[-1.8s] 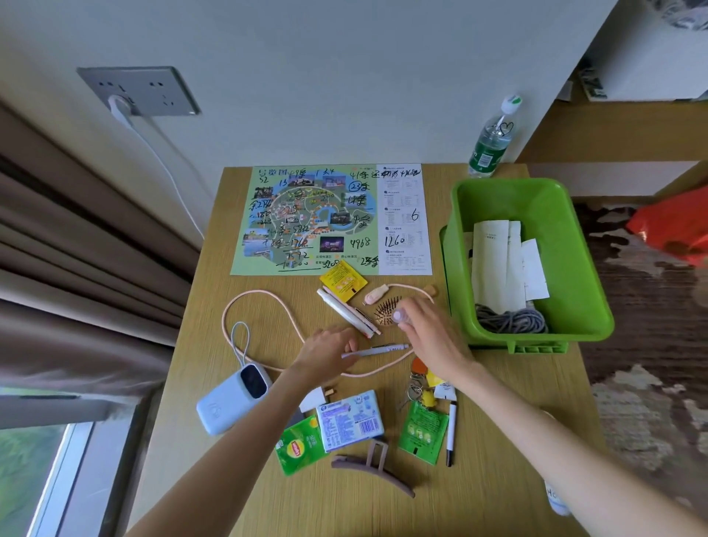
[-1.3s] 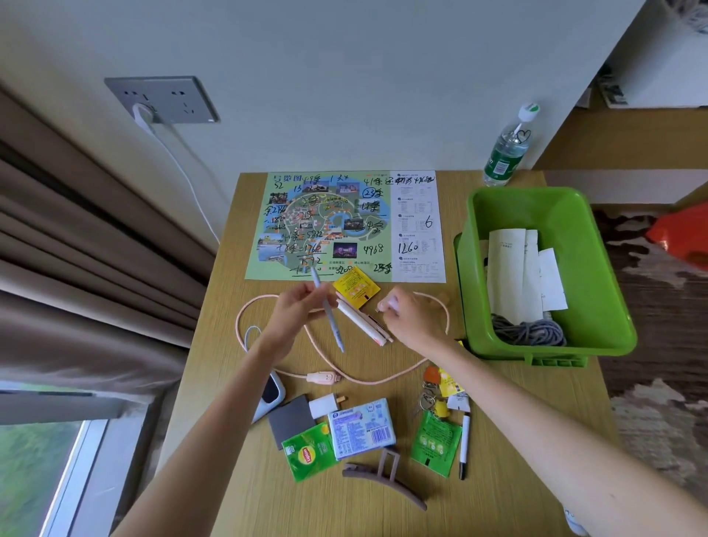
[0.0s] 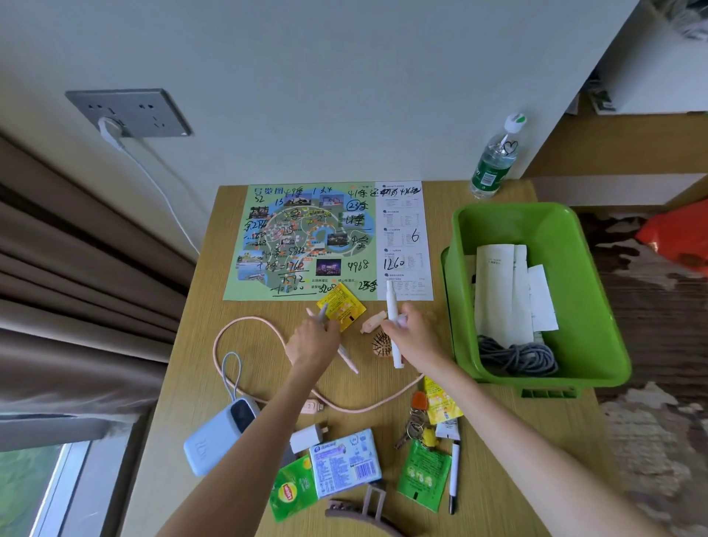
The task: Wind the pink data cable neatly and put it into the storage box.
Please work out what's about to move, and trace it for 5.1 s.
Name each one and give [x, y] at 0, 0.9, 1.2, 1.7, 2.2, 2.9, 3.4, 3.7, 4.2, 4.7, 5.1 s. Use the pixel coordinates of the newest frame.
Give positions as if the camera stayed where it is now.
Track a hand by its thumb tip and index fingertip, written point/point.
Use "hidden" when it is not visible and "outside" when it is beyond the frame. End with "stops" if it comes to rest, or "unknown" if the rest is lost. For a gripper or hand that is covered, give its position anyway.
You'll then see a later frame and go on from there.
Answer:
light blue pen: [323, 314] hidden hidden hidden hidden hidden [492, 288] stops
white pen: [394, 321] [507, 263] hidden hidden hidden hidden hidden hidden hidden hidden hidden
pale pink pen: [341, 352] [337, 283] [338, 252] [464, 203] [484, 248] [505, 296] stops
yellow sachet: [342, 306] [349, 312] [360, 281] [487, 245] [515, 314] stops
pink data cable: [326, 401] [326, 401] [326, 401] [326, 401] [326, 401] [326, 401] [326, 401] [326, 401] [326, 401] [311, 396] [286, 430]
left hand: [328, 322]/[321, 335] [349, 306]/[330, 299] [356, 274]/[338, 279] [474, 227]/[455, 233] [508, 281]/[509, 266] [524, 248]/[526, 233] [377, 326]/[385, 320] [355, 390]/[356, 387] [323, 372]/[325, 368] [287, 373]/[289, 370] [250, 376]/[251, 375]
right hand: [384, 321]/[395, 325] [501, 266]/[502, 267] [483, 285]/[485, 288] [545, 261]/[541, 251] [589, 292]/[600, 260] [594, 292]/[603, 262] [445, 343]/[433, 328] [410, 387]/[397, 373] [400, 325]/[396, 308] [388, 311]/[382, 303] [349, 319]/[354, 315]

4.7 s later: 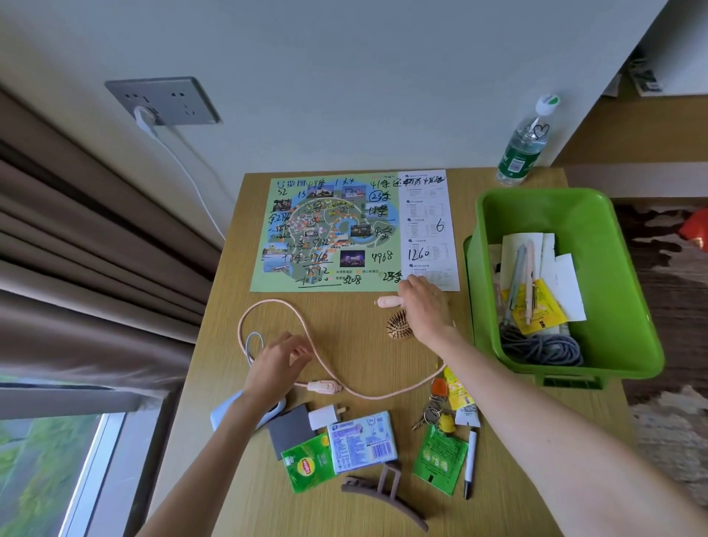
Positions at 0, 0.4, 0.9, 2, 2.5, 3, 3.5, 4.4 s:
pink data cable: [330, 372] [296, 411] [235, 535] hidden hidden hidden hidden hidden
white charger plug: [323, 416] [323, 416] [323, 416] [321, 269] [304, 199] [306, 170] [260, 113] [263, 166]
left hand: [307, 355]/[309, 352] [272, 356]/[273, 355] [319, 406]/[308, 390] [317, 268]/[315, 261] [297, 184]/[320, 188] [299, 160]/[298, 151] [237, 86]/[304, 114] [309, 177]/[305, 185]
right hand: [407, 298]/[402, 290] [368, 303]/[373, 300] [363, 337]/[359, 330] [370, 283]/[355, 296] [355, 224]/[343, 250] [343, 204]/[344, 238] [332, 261]/[335, 256] [291, 130]/[307, 141]

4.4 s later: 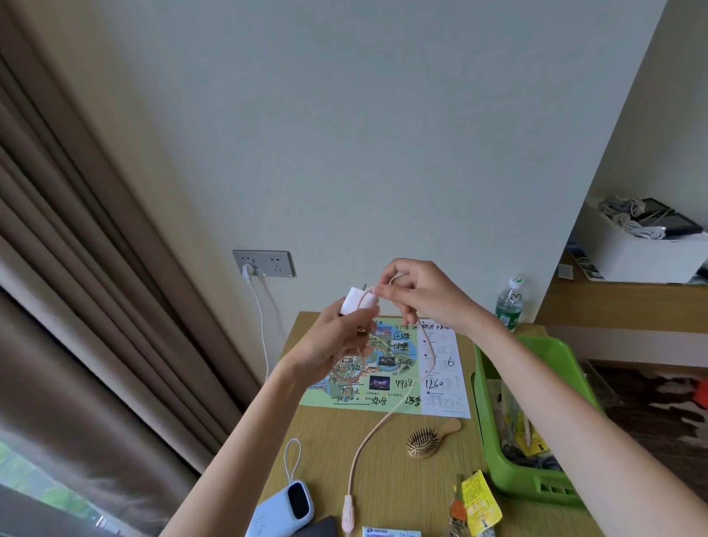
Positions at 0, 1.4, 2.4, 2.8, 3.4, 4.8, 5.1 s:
pink data cable: [406, 395] [343, 333] [351, 326] [359, 316] [298, 300] [382, 333] [380, 339]
white charger plug: [358, 302] [328, 297] [344, 299] [347, 288] [280, 277] [401, 316] [394, 334]
left hand: [381, 308]/[375, 312] [339, 280]/[345, 337] [361, 311]/[361, 310] [361, 296]/[361, 297] [294, 270]/[301, 277] [406, 335]/[389, 354] [390, 346]/[380, 358]
right hand: [376, 288]/[380, 293] [356, 314]/[354, 329] [374, 303]/[372, 326] [365, 294]/[373, 344] [391, 335]/[395, 339] [393, 327]/[390, 307] [407, 312]/[412, 311]

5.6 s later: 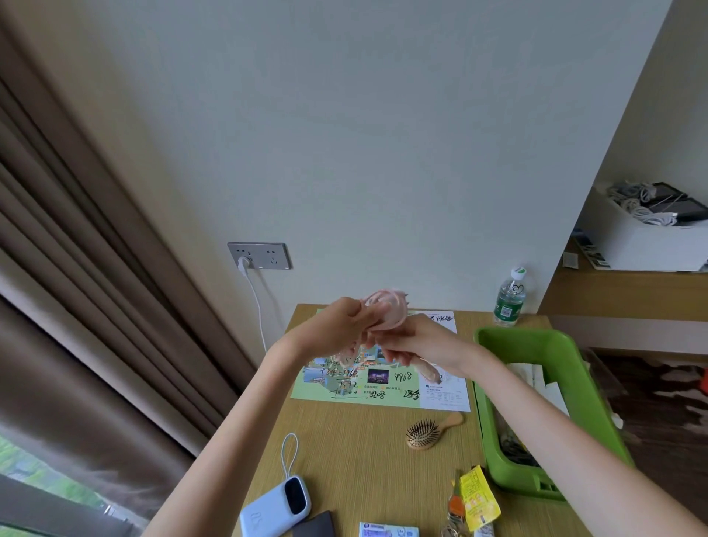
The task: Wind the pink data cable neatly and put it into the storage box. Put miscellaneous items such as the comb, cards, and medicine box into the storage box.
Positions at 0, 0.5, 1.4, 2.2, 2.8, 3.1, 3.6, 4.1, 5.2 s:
pink data cable: [377, 322] [373, 342] [462, 332] [534, 378] [504, 414] [503, 422] [503, 417] stops
white charger plug: [387, 309] [418, 313] [473, 321] [543, 370] [498, 380] [491, 383] [494, 385] stops
wooden hairbrush: [427, 432] [427, 432] [427, 432] [427, 432] [427, 432] [427, 432] [443, 422] [421, 453] hidden
bunch of keys with orange and yellow tags: [456, 514] [456, 514] [456, 514] [456, 514] [456, 514] [456, 514] [456, 514] [456, 514] outside
left hand: [387, 304]/[370, 338] [369, 328]/[354, 348] [455, 317]/[445, 354] [532, 364]/[520, 373] [489, 359]/[483, 345] [488, 359]/[480, 344] [459, 414]/[435, 417] [425, 470]/[417, 441] [455, 517]/[450, 520]
right hand: [375, 343]/[372, 350] [377, 359]/[384, 373] [457, 335]/[442, 325] [537, 370]/[524, 366] [500, 386]/[502, 375] [496, 392]/[498, 373] [498, 391]/[495, 380] [486, 469]/[487, 470] outside

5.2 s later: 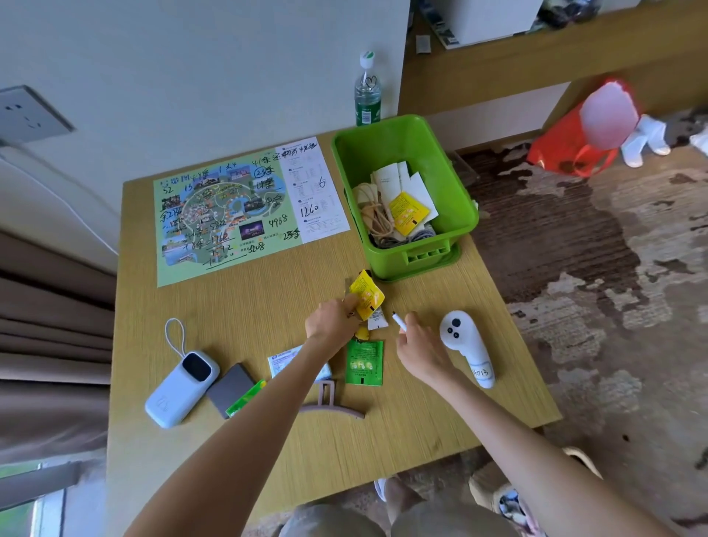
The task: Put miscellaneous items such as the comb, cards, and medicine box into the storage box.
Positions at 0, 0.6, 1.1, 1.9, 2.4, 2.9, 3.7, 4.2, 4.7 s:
wooden hairbrush: hidden [286, 301] [266, 283] [264, 306] [271, 254] [308, 191] [412, 222] [412, 213] [412, 213]
bunch of keys with orange and yellow tags: [360, 329] [302, 287] [281, 266] [285, 245] [288, 232] hidden hidden [390, 205] [390, 205]
yellow sachet: [366, 293] [366, 293] [366, 293] [342, 330] [326, 259] [408, 220] hidden hidden hidden
green sachet: [364, 362] [363, 364] [382, 317] [339, 317] [341, 243] [405, 199] hidden hidden hidden
white marker with black cap: [400, 323] [369, 334] [357, 317] [339, 292] [346, 218] [398, 177] hidden hidden hidden
left hand: [350, 315]/[345, 319] [292, 277]/[298, 287] [258, 248]/[273, 256] [268, 273]/[277, 280] [278, 217]/[285, 227] [316, 152]/[322, 165] [412, 182]/[399, 196] [354, 153]/[361, 156] [238, 349]/[254, 346]
right hand: [402, 330]/[403, 330] [358, 375]/[374, 337] [376, 322]/[378, 316] [338, 320]/[345, 290] [334, 242]/[345, 230] [411, 191]/[407, 173] [452, 198]/[457, 174] [451, 201]/[459, 173] [347, 330]/[330, 310]

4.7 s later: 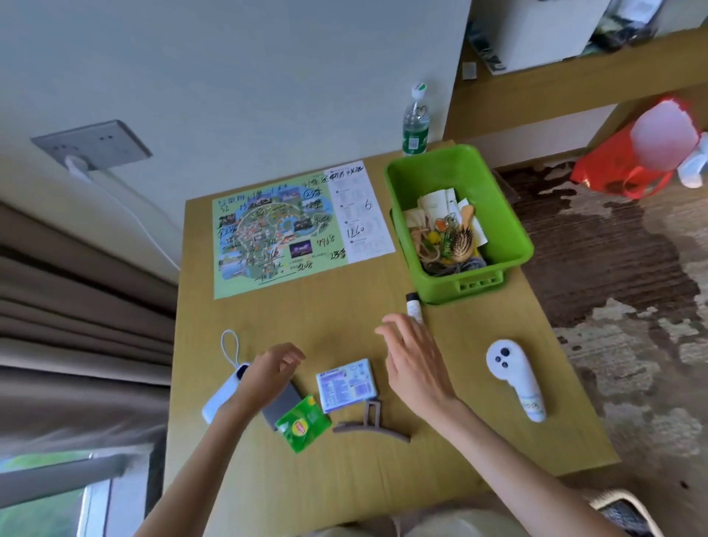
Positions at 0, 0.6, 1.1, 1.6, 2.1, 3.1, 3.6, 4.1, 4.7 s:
green Lipton tea packet: [303, 423] [312, 419] [258, 370] [220, 384] [250, 371] [367, 376] [372, 251] [389, 190] [441, 180]
blue and white tissue pack: [346, 385] [346, 385] [346, 385] [346, 385] [346, 385] [353, 384] [372, 278] [400, 203] [446, 154]
dark grey card holder: [282, 404] [282, 404] [282, 404] [275, 410] [291, 382] [436, 341] [486, 234] [476, 189] [479, 207]
left hand: [288, 366]/[303, 364] [302, 434]/[293, 404] [243, 384]/[235, 382] [208, 398]/[201, 377] [236, 380]/[234, 382] [362, 387]/[348, 361] [380, 258]/[368, 250] [403, 182]/[383, 183] [440, 181]/[432, 152]
right hand: [396, 356]/[379, 336] [358, 391]/[344, 367] [312, 401]/[303, 389] [271, 435]/[270, 381] [286, 392]/[298, 384] [423, 346]/[442, 343] [485, 235]/[498, 235] [482, 208]/[491, 174] [499, 212]/[494, 181]

